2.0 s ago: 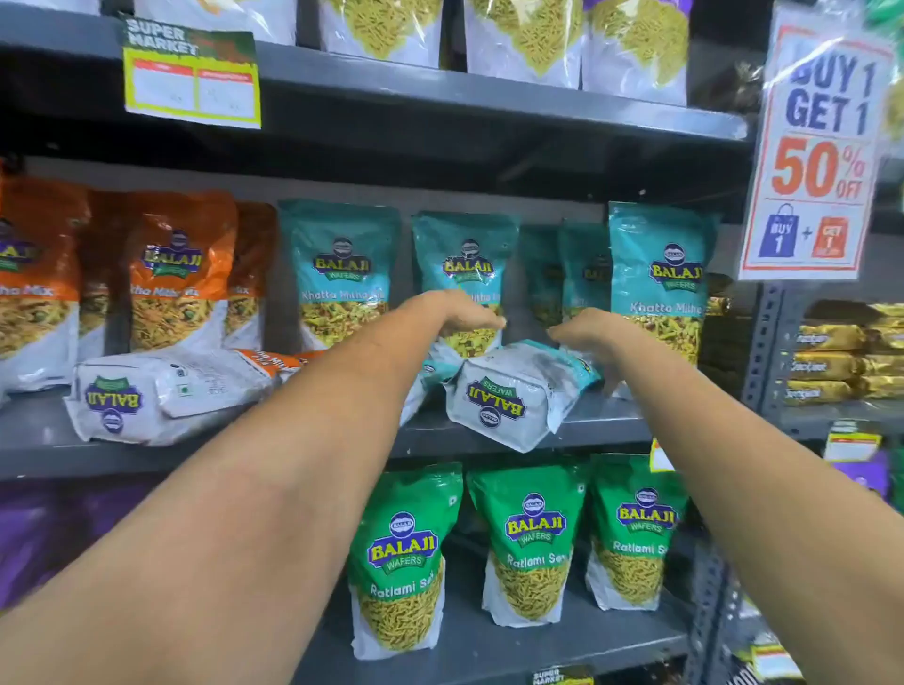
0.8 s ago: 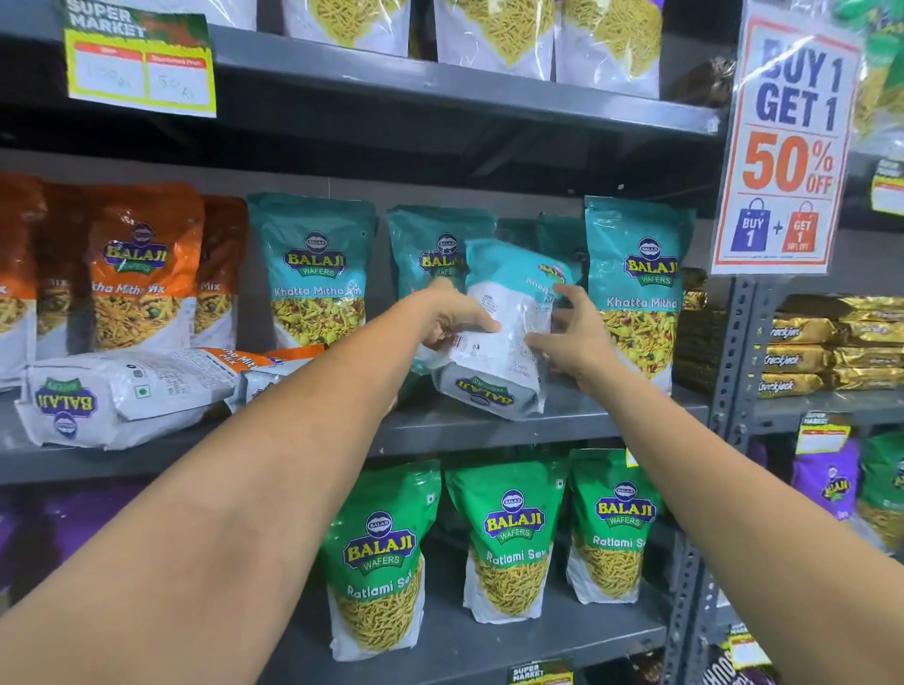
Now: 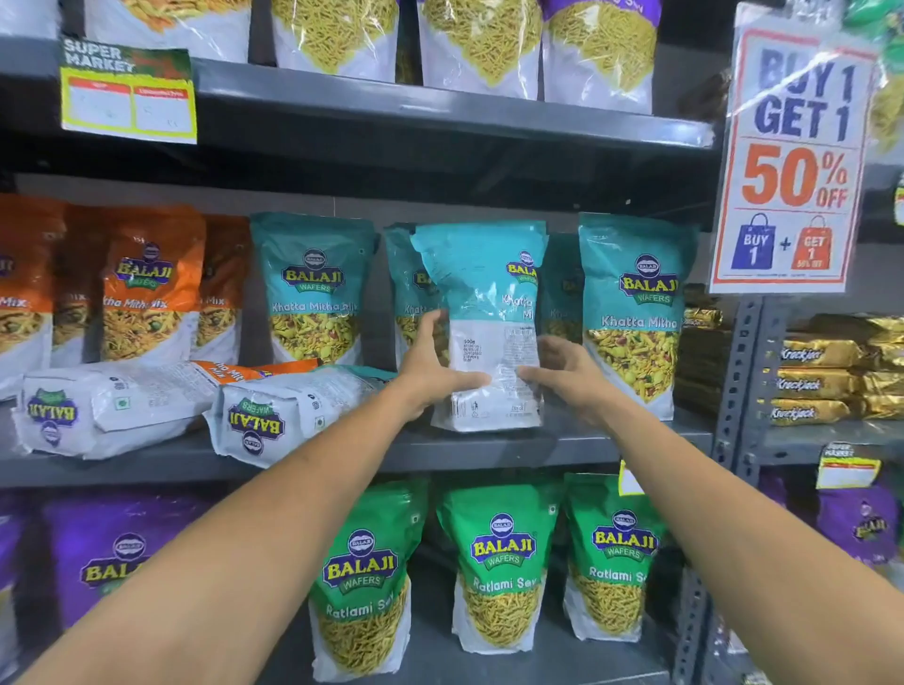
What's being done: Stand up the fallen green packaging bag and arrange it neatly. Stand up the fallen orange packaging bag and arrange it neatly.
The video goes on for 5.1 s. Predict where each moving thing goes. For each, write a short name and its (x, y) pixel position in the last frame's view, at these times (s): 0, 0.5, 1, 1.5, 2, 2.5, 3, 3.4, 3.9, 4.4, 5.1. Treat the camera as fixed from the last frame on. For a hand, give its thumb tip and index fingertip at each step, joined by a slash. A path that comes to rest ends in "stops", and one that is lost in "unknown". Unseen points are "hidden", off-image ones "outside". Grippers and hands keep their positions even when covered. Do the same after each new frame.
teal Balaji snack bag: (487, 325) (493, 318) (493, 318) (494, 315) (499, 317) stops
teal Balaji snack bag: (297, 411) (297, 411) (297, 411) (297, 411) (297, 411) (297, 411) (292, 419) (294, 419) (321, 313) (301, 315) (301, 312)
left hand: (489, 378)/(445, 311) (490, 384)/(460, 353) (516, 362)/(459, 352) (480, 357)/(459, 334) (509, 344)/(464, 328) (362, 351)/(325, 355) (305, 380)/(281, 388) (313, 385)/(297, 412) (303, 327)/(279, 309) (284, 360)/(238, 335) (294, 346)/(293, 340)
right hand: (516, 375)/(519, 353) (529, 338)/(522, 334) (524, 347)/(522, 350) (541, 346)/(532, 354) (531, 350)/(533, 350) (433, 383)/(459, 389) (309, 376)/(357, 392) (309, 382)/(355, 392) (321, 362)/(378, 290) (332, 369)/(360, 336) (345, 347)/(344, 351)

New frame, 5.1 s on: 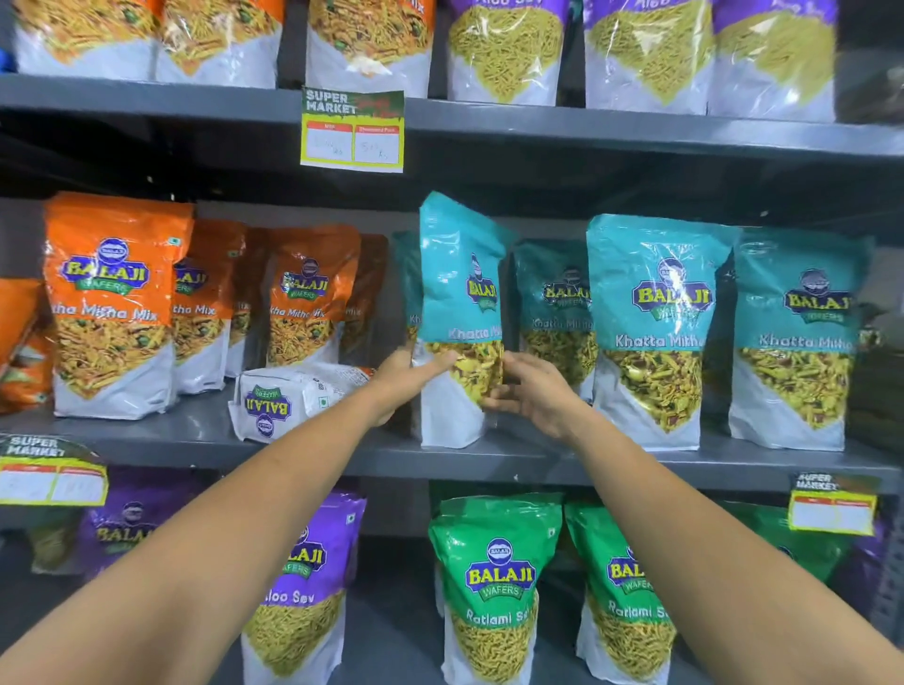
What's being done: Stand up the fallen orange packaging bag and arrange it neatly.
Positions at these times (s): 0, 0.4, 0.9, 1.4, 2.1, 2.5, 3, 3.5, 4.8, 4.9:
orange Balaji snack bag: (299, 398) (299, 398) (299, 398) (309, 401) (300, 378) (299, 347) (270, 316) (257, 317) stops
left hand: (457, 355)/(452, 350) (440, 356)/(427, 342) (436, 357)/(423, 348) (320, 363)/(304, 377) (302, 362)/(293, 368) (295, 373)/(310, 363) (258, 359)/(249, 306) (230, 354)/(220, 336) (186, 207)/(202, 222) (184, 202)/(196, 217)
right hand: (499, 358)/(491, 362) (491, 368)/(501, 365) (492, 366)/(520, 368) (348, 363)/(379, 385) (314, 382)/(337, 355) (322, 381)/(342, 354) (296, 380)/(310, 354) (301, 346)/(293, 354) (231, 365)/(315, 337) (223, 363)/(308, 338)

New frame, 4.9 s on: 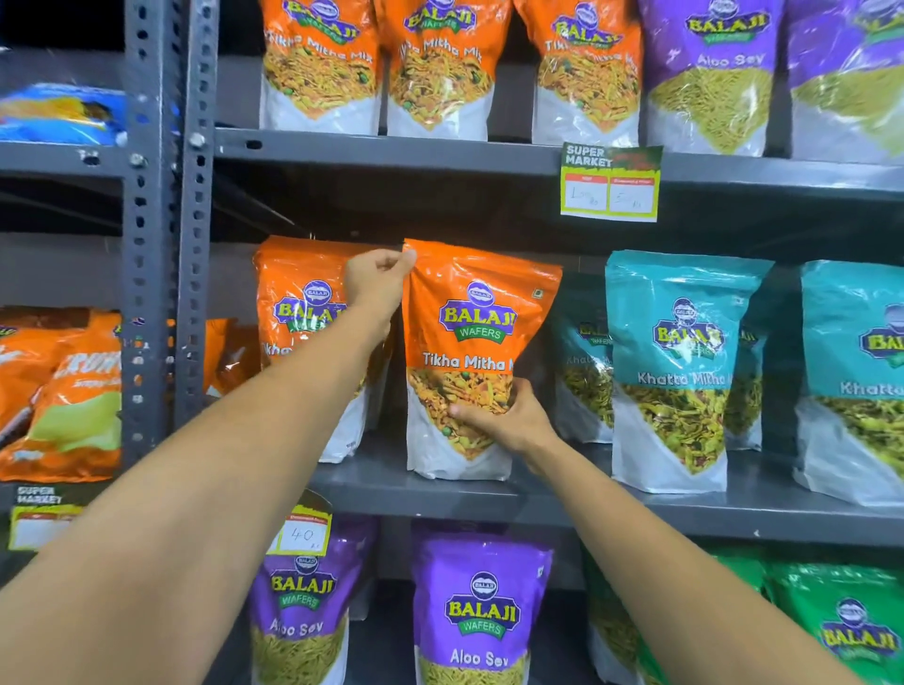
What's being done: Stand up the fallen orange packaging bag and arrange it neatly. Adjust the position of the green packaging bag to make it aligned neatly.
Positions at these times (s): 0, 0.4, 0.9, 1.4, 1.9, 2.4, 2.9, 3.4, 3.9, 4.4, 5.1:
teal Balaji snack bag: (677, 370) (677, 370) (677, 370) (677, 370) (677, 370) (677, 370) (677, 370) (677, 370) (669, 364) (658, 364) (659, 365)
left hand: (411, 248)/(414, 262) (497, 403)/(416, 360) (470, 389)/(425, 365) (410, 353)/(414, 356) (412, 365)/(410, 362) (399, 364)/(401, 368) (449, 409)/(407, 375) (488, 429)/(486, 433) (692, 453)/(611, 399) (698, 446)/(606, 408) (598, 327)/(592, 330)
right hand: (452, 408)/(499, 381) (549, 290)/(538, 304) (517, 309)/(532, 322) (463, 424)/(501, 385) (463, 425)/(500, 388) (460, 422)/(500, 386) (467, 427)/(486, 401) (578, 448)/(597, 460) (702, 417)/(708, 414) (736, 287)/(740, 300) (672, 446)/(674, 411)

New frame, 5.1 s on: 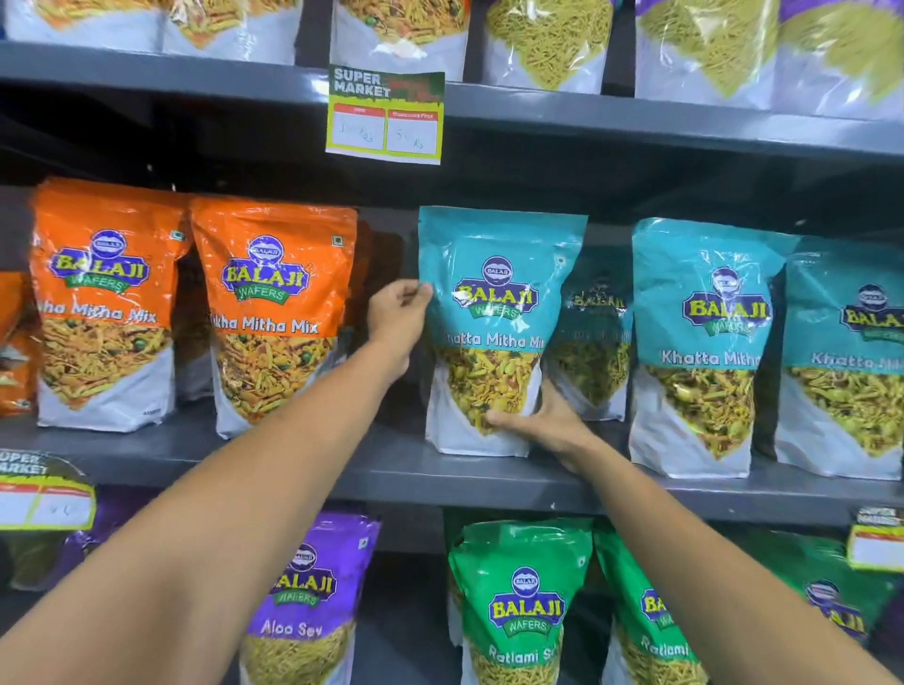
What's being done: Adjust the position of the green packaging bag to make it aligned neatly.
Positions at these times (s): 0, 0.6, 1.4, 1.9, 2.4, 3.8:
teal Balaji snack bag: (702, 347) (702, 347) (702, 347) (686, 344) (656, 343) (655, 341)
teal Balaji snack bag: (493, 331) (483, 331) (467, 327) stops
left hand: (426, 288)/(428, 291) (467, 407)/(431, 360) (462, 413)/(428, 439) (713, 418)/(620, 366) (701, 415)/(618, 363) (610, 329)/(591, 323)
right hand: (485, 416)/(508, 379) (487, 400)/(517, 381) (574, 446)/(596, 457) (725, 414)/(741, 392) (733, 325)/(735, 342) (686, 397)/(704, 377)

